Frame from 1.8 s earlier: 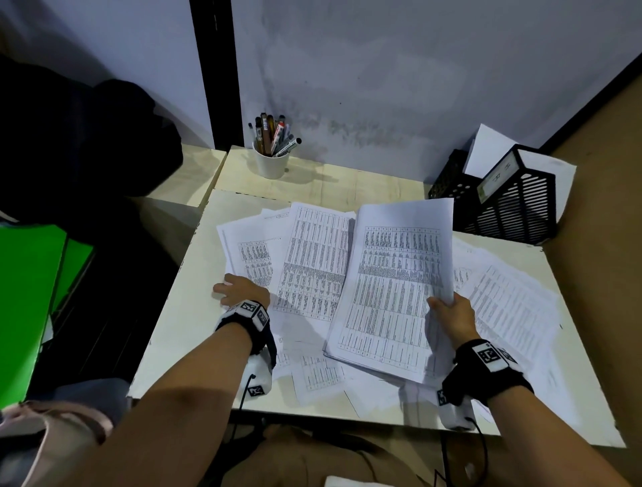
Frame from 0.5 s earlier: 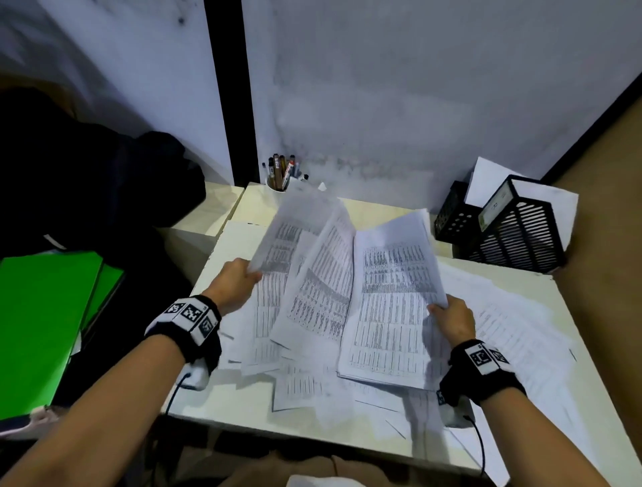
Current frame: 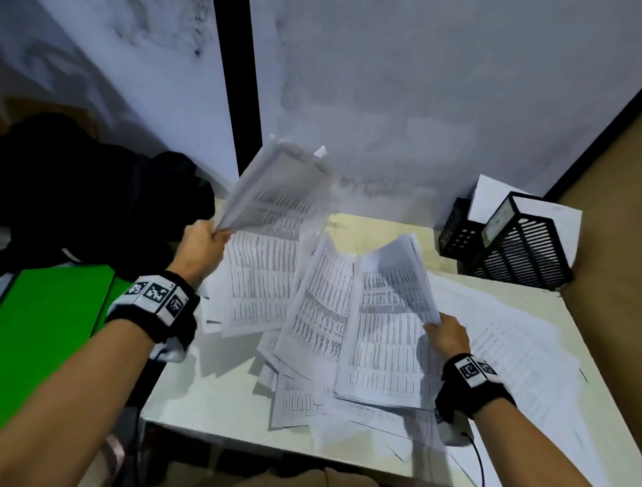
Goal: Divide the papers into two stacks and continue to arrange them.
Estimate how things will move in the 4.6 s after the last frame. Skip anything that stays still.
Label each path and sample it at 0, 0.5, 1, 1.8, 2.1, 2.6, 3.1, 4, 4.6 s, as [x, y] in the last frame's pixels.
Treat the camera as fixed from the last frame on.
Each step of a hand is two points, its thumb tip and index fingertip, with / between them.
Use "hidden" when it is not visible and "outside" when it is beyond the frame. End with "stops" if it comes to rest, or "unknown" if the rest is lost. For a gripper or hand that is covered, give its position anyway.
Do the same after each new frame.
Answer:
thick stack of printed papers: [387, 323] [409, 286] [382, 231] [381, 270] [381, 272] [375, 270] [399, 261] [366, 303] [374, 300]
bunch of loose printed sheets: [266, 241] [301, 230] hidden hidden hidden hidden hidden hidden hidden
bunch of loose printed sheets: [517, 362] [517, 362] [517, 362] [517, 362] [517, 362] [517, 362] [517, 362] [488, 382] [516, 363]
left hand: [223, 229]/[221, 244] [255, 232]/[253, 227] [346, 258]/[337, 243] [349, 199]/[348, 199] [333, 208]/[337, 200] [349, 281]/[344, 267] [359, 285]/[350, 295] [331, 327]/[322, 338] [336, 324]/[328, 335]
right hand: [429, 325]/[428, 326] [427, 295]/[428, 298] [422, 264]/[429, 252] [440, 217]/[437, 231] [456, 213]/[444, 224] [396, 290]/[397, 284] [444, 273]/[446, 268] [545, 384]/[548, 374] [581, 358]/[579, 354]

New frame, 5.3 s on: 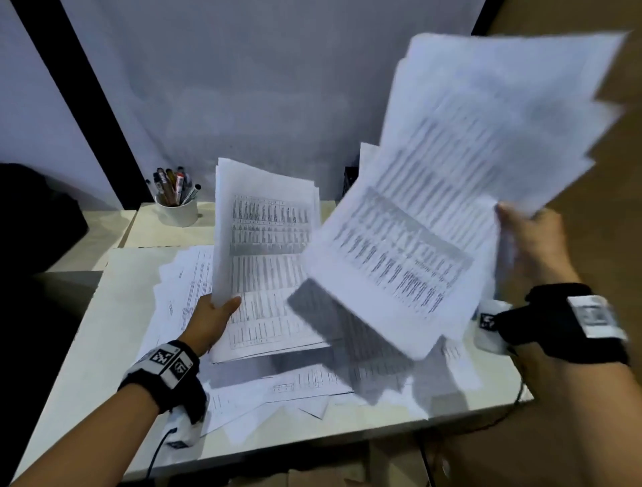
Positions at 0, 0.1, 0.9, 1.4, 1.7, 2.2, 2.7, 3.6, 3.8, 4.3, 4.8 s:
thick stack of printed papers: [267, 261] [263, 246] [277, 259] [278, 259] [280, 256] [278, 246] [281, 249] [268, 270] [263, 286] [256, 289] [267, 250]
bunch of loose printed sheets: [446, 191] [368, 246] hidden hidden hidden hidden hidden hidden hidden hidden hidden
bunch of loose printed sheets: hidden hidden hidden hidden hidden hidden hidden [371, 321] [369, 321] [388, 280] [402, 199]
left hand: [240, 296]/[240, 303] [252, 290]/[256, 295] [248, 259]/[244, 246] [250, 247]/[244, 236] [252, 245]/[245, 233] [218, 185]/[240, 194] [246, 215]/[242, 207] [236, 304]/[228, 316] [232, 321]/[225, 332] [227, 322]/[220, 333] [251, 287]/[248, 293]
right hand: [490, 206]/[491, 204] [418, 238]/[415, 229] [313, 260]/[316, 248] [309, 226]/[320, 226] [313, 243]/[320, 232] [335, 183]/[331, 203] [314, 221]/[319, 217] [411, 301]/[426, 309] [396, 317]/[418, 319] [416, 284]/[421, 283] [433, 227]/[432, 218]

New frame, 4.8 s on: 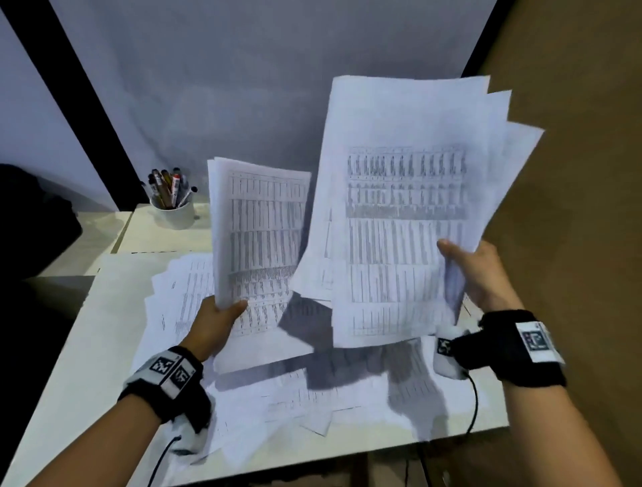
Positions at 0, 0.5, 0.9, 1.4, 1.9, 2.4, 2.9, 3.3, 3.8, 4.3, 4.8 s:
thick stack of printed papers: [263, 261] [295, 233] [284, 287] [284, 291] [287, 292] [283, 281] [277, 281] [282, 272] [293, 269] [270, 323] [270, 320]
left hand: [245, 301]/[242, 307] [225, 244]/[239, 237] [246, 285]/[240, 254] [224, 216]/[225, 207] [217, 225]/[223, 210] [237, 277]/[236, 270] [241, 283]/[214, 253] [241, 286]/[226, 267] [252, 282]/[245, 292] [229, 328]/[224, 338] [232, 326]/[228, 335]
right hand: [440, 241]/[438, 231] [339, 261]/[343, 250] [323, 269]/[335, 250] [336, 229]/[335, 227] [358, 227]/[347, 233] [328, 280]/[327, 273] [307, 281]/[336, 258] [324, 283]/[330, 271] [345, 262]/[349, 253] [405, 321]/[421, 333] [377, 315]/[397, 323]

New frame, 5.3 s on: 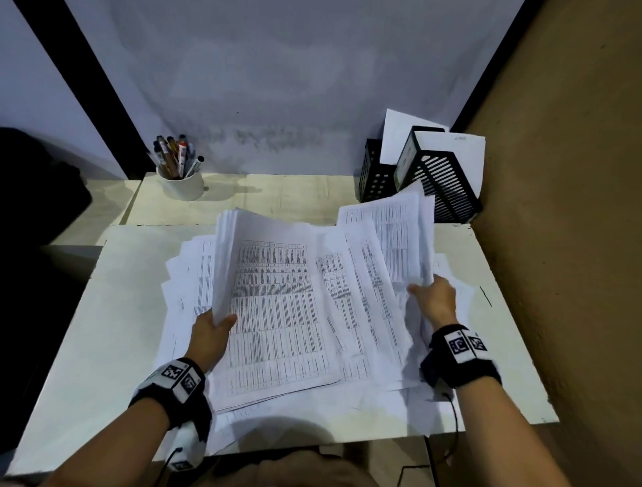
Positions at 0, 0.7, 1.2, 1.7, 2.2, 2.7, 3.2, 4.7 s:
thick stack of printed papers: [276, 309] [269, 279] [302, 249] [285, 270] [277, 273] [276, 262] [275, 259] [273, 250]
bunch of loose printed sheets: [386, 276] [451, 184] hidden hidden hidden hidden hidden hidden
left hand: [233, 314]/[227, 324] [237, 285]/[232, 291] [216, 234]/[242, 244] [252, 273]/[244, 260] [235, 255]/[224, 216] [202, 192]/[213, 185] [205, 191]/[211, 183] [241, 264]/[233, 243]
right hand: [418, 282]/[425, 280] [506, 214]/[509, 209] [350, 265]/[360, 246] [331, 279]/[342, 256] [323, 231]/[349, 208] [351, 176]/[346, 203] [353, 180]/[350, 187] [317, 259]/[317, 248]

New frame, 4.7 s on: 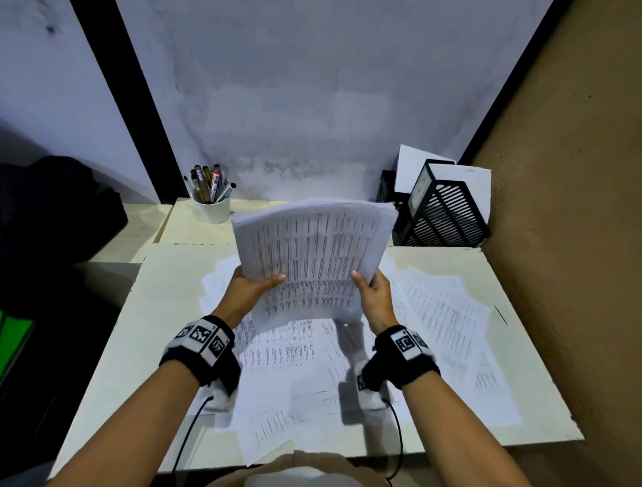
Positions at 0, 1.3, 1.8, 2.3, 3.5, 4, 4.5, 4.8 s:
thick stack of printed papers: [311, 263] [299, 295] [296, 296] [304, 293] [341, 229] [338, 258] [331, 281] [330, 283]
bunch of loose printed sheets: hidden [389, 320] [403, 312] [421, 303] hidden hidden hidden hidden
left hand: [283, 275]/[275, 256] [268, 330]/[262, 340] [263, 333]/[254, 342] [270, 331]/[260, 340] [266, 240]/[291, 238] [304, 285]/[294, 272] [309, 262]/[294, 249] [309, 265]/[289, 244]
right hand: [351, 272]/[350, 262] [407, 346]/[430, 342] [429, 325]/[437, 317] [475, 314]/[471, 301] [386, 274]/[394, 259] [367, 291]/[375, 278] [370, 259]/[386, 237] [375, 261]/[388, 244]

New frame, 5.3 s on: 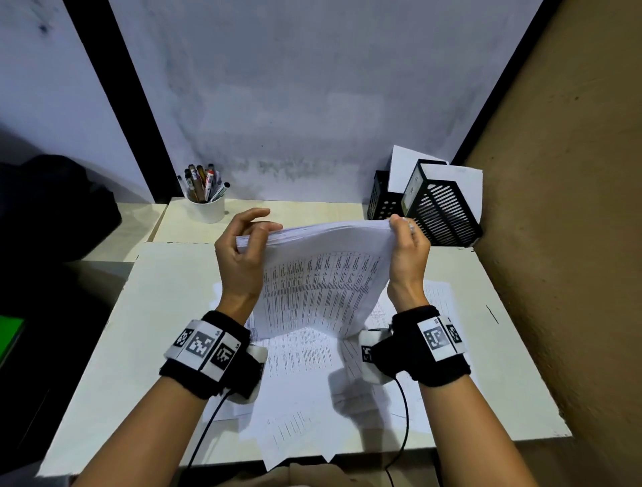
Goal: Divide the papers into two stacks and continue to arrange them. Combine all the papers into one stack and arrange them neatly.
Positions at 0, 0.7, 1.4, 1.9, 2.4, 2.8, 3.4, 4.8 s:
thick stack of printed papers: [321, 279] [323, 269] [375, 314] [376, 312] [397, 298] [393, 278] [354, 283] [296, 278]
bunch of loose printed sheets: hidden [296, 367] [283, 324] [286, 322] [269, 302] [227, 269] [231, 287] hidden
left hand: [266, 219]/[273, 210] [283, 295]/[274, 277] [244, 326]/[244, 334] [269, 327]/[241, 322] [224, 311]/[222, 316] [162, 283]/[163, 279] [178, 289]/[178, 294] [257, 270]/[251, 254]
right hand: [391, 214]/[392, 232] [359, 276]/[360, 276] [410, 306]/[415, 308] [409, 301]/[413, 306] [432, 288]/[435, 295] [424, 269]/[428, 278] [386, 272]/[390, 274] [337, 277]/[342, 262]

